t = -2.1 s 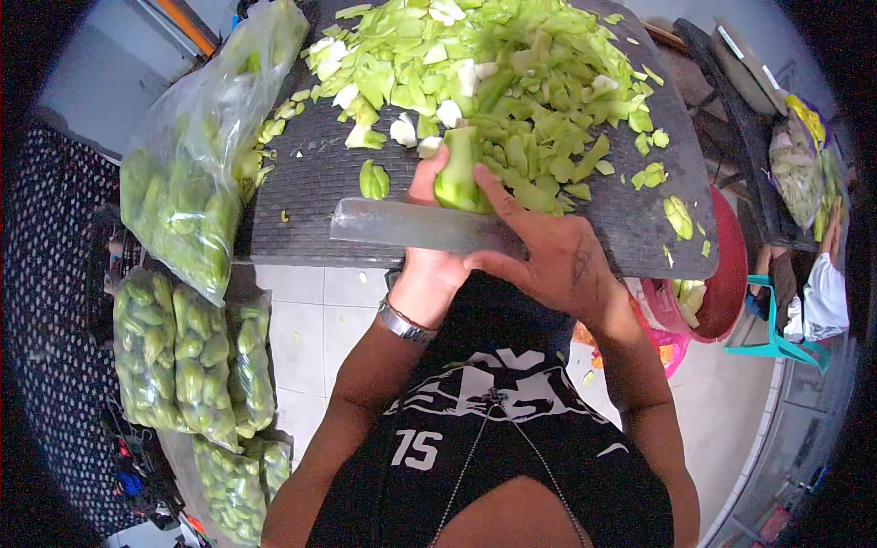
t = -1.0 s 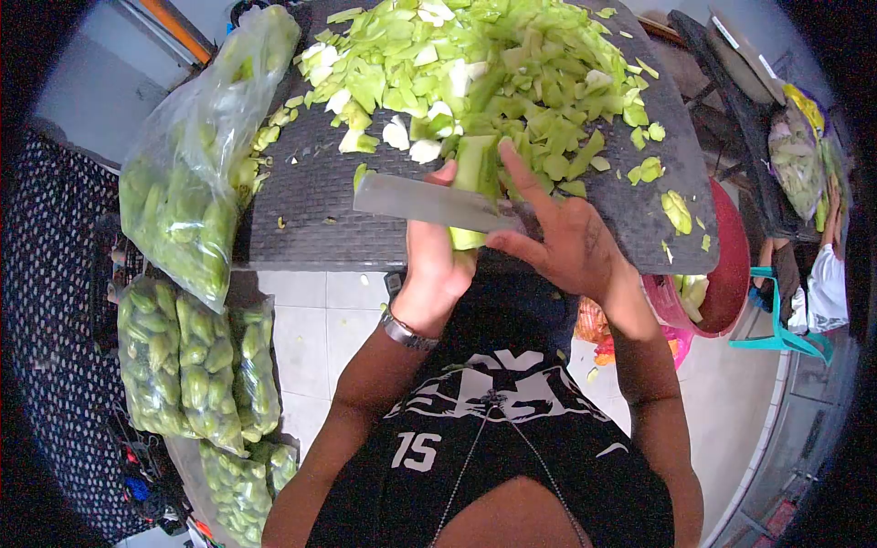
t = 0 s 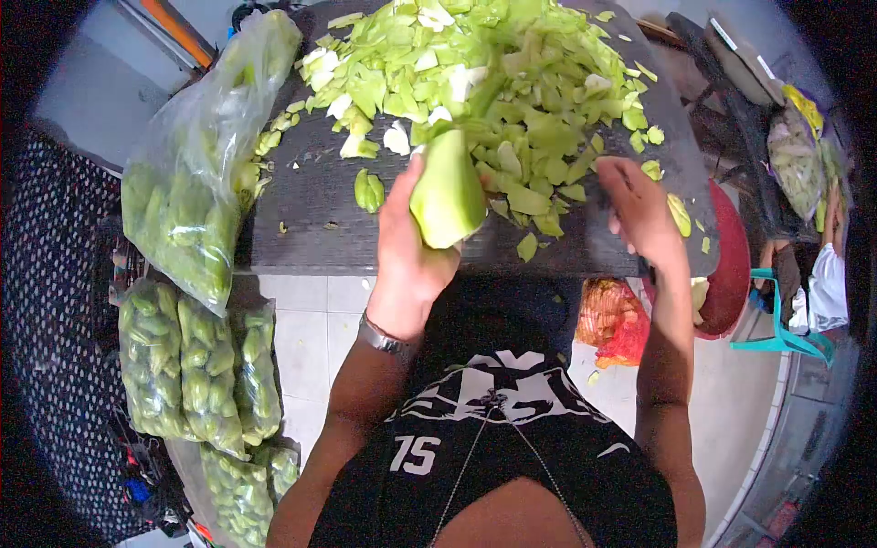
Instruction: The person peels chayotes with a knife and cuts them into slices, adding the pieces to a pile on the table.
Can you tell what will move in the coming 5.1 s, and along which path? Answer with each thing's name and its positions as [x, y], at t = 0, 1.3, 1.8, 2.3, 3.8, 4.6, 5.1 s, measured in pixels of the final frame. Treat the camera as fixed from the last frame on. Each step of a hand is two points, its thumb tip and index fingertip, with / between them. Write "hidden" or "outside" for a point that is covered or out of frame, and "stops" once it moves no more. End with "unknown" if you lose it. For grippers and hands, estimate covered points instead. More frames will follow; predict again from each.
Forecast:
large knife with black handle: hidden [487, 224] [481, 232] [626, 215] [556, 163] [574, 145] [574, 145]
green chayote: [447, 192] [494, 200] [499, 192] [475, 204] [484, 189] [424, 96] [399, 62]
pile of green chayote peels: [480, 79] [480, 79] [480, 79] [480, 79] [480, 79] [480, 79] [485, 51]
left hand: [417, 163]/[456, 152] [462, 171]/[500, 166] [468, 168]/[497, 156] [444, 170]/[487, 167] [459, 158]/[494, 165] [409, 69]/[437, 68] [393, 47]/[409, 44]
right hand: [598, 168]/[612, 170] [519, 259]/[551, 161] [516, 263]/[544, 163] [606, 171]/[607, 167] [579, 177]/[608, 176] [554, 232]/[568, 190] [506, 162]/[497, 137]

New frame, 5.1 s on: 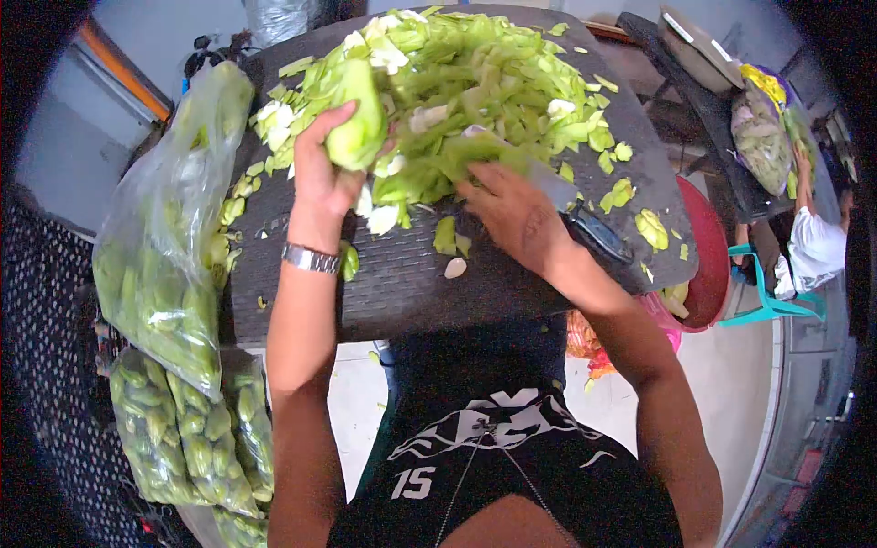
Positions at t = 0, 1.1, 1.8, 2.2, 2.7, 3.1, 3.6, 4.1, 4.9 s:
large knife with black handle: [551, 189] [446, 153] [398, 114] [382, 111] [380, 113] [422, 91] [450, 90] [413, 176] [414, 174]
green chayote: [356, 121] [444, 163] [362, 125] [354, 121] [350, 123] [397, 101] [415, 123] stops
pile of green chayote peels: [445, 99] [433, 81] [426, 78] [420, 79] [418, 77] stops
left hand: [348, 105]/[364, 98] [441, 173]/[461, 144] [347, 130]/[375, 101] [339, 119]/[364, 100] [334, 120]/[366, 101] [386, 91]/[409, 80] [392, 93]/[426, 96] [390, 99]/[418, 96] [391, 98]/[428, 99]
right hand: [478, 211]/[466, 186] [497, 213]/[510, 172] [431, 266]/[486, 173] [406, 121]/[426, 61] [434, 85]/[418, 46] [441, 141]/[448, 95] [466, 113]/[500, 93] [440, 189]/[476, 145] [439, 190]/[481, 148]

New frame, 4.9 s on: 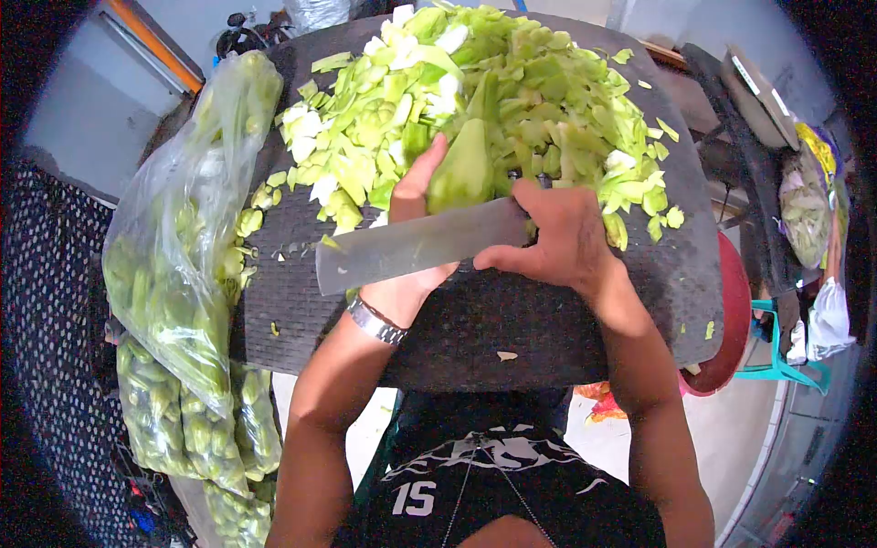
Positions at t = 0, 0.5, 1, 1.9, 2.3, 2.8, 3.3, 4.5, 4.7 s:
large knife with black handle: [449, 236] [462, 213] [488, 169] [529, 149] [548, 139] [430, 241] [449, 213] [514, 138] [558, 131]
green chayote: [463, 171] [465, 163] [476, 193] [447, 169] [440, 171] [455, 179] [450, 172] [472, 197] [466, 183]
left hand: [433, 144]/[476, 143] [431, 148]/[473, 143] [427, 162]/[481, 153] [415, 134]/[465, 136] [416, 131]/[464, 139] [429, 145]/[474, 144] [416, 147]/[450, 148] [444, 155]/[492, 159] [435, 147]/[489, 151]
right hand: [475, 263]/[529, 214] [492, 240]/[539, 196] [506, 213]/[549, 189] [608, 133]/[616, 176] [574, 134]/[549, 208] [458, 272]/[514, 224] [478, 247]/[528, 205] [526, 172]/[564, 185] [564, 143]/[564, 188]

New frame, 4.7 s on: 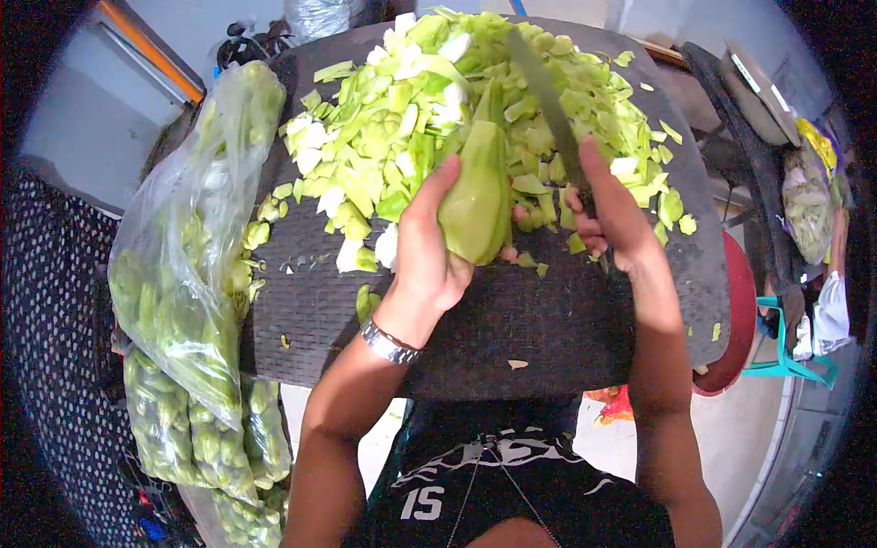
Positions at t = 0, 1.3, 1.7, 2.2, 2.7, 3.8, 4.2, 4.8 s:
large knife with black handle: [565, 140] [438, 244] [518, 135] [458, 223] [452, 219] [558, 154] [540, 170] [446, 240]
green chayote: [476, 196] [448, 186] [446, 189] [459, 180] [466, 181] [454, 186] [448, 187] [460, 185]
left hand: [445, 160]/[498, 162] [412, 156]/[449, 151] [418, 152]/[451, 147] [427, 158]/[460, 148] [425, 159]/[459, 153] [422, 148]/[460, 147] [419, 153]/[455, 153] [433, 162]/[465, 162]
right hand: [571, 153]/[571, 197] [466, 278]/[519, 238] [538, 175]/[563, 203] [489, 250]/[537, 218] [490, 240]/[537, 224] [587, 145]/[580, 222] [572, 158]/[562, 243] [477, 272]/[527, 239]

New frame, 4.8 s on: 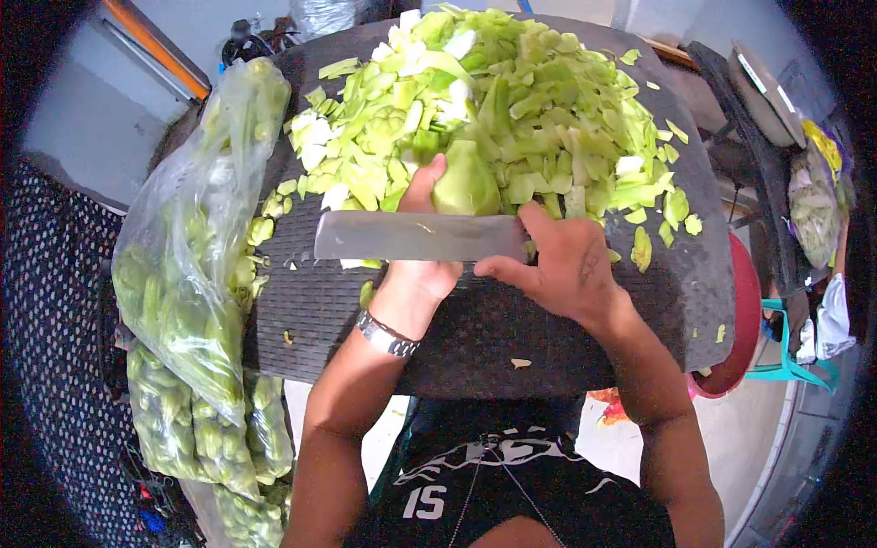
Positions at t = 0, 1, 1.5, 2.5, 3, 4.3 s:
large knife with black handle: [449, 237] [503, 159] [518, 163] [459, 258] [469, 223] [532, 270]
green chayote: [465, 182] [474, 198] [467, 192] [472, 187] [475, 182] [484, 228]
left hand: [438, 159]/[470, 159] [443, 157]/[469, 148] [443, 156]/[476, 154] [444, 155]/[483, 161] [446, 152]/[484, 154] [432, 180]/[487, 183]
right hand: [480, 270]/[532, 237] [523, 203]/[558, 208] [542, 189]/[581, 200] [486, 286]/[537, 239] [502, 255]/[550, 218] [549, 334]/[527, 343]

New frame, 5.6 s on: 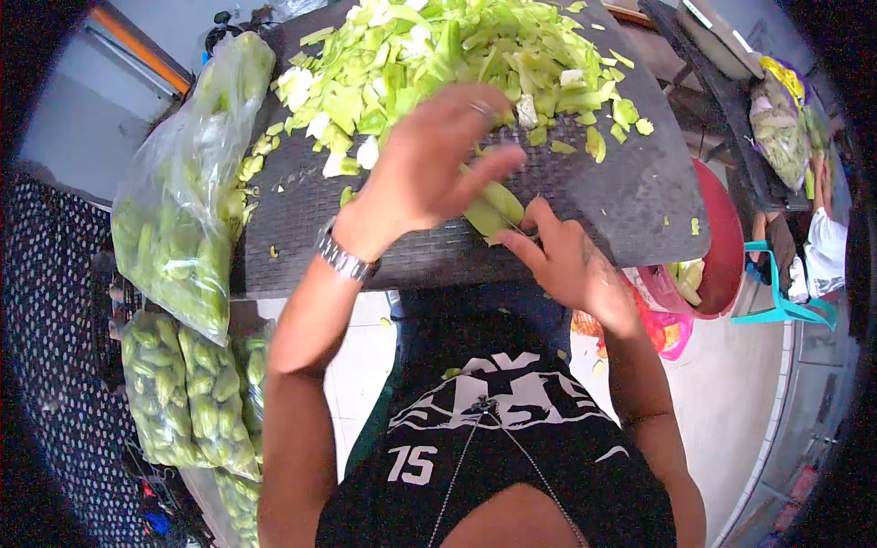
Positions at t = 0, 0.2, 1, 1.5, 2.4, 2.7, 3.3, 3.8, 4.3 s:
large knife with black handle: [504, 215] [512, 195] [505, 194] [516, 191] [525, 248] [518, 256] [528, 263] [525, 250] [512, 261]
green chayote: [489, 207] [498, 202] [494, 186] [468, 201] [437, 167] [444, 176] [454, 176] [471, 188] [464, 176]
left hand: [507, 160]/[493, 104] [502, 242]/[514, 164] [510, 217]/[526, 147] [483, 198]/[438, 146] [386, 143]/[429, 114] [403, 135]/[444, 113] [418, 127]/[454, 110] [435, 143]/[480, 128] [423, 146]/[461, 131]
right hand: [510, 233]/[533, 224] [524, 214]/[535, 210] [522, 212]/[538, 213] [535, 208]/[538, 223] [547, 301]/[550, 232] [539, 306]/[544, 241] [553, 313]/[553, 252] [544, 294]/[542, 236] [534, 312]/[529, 256]

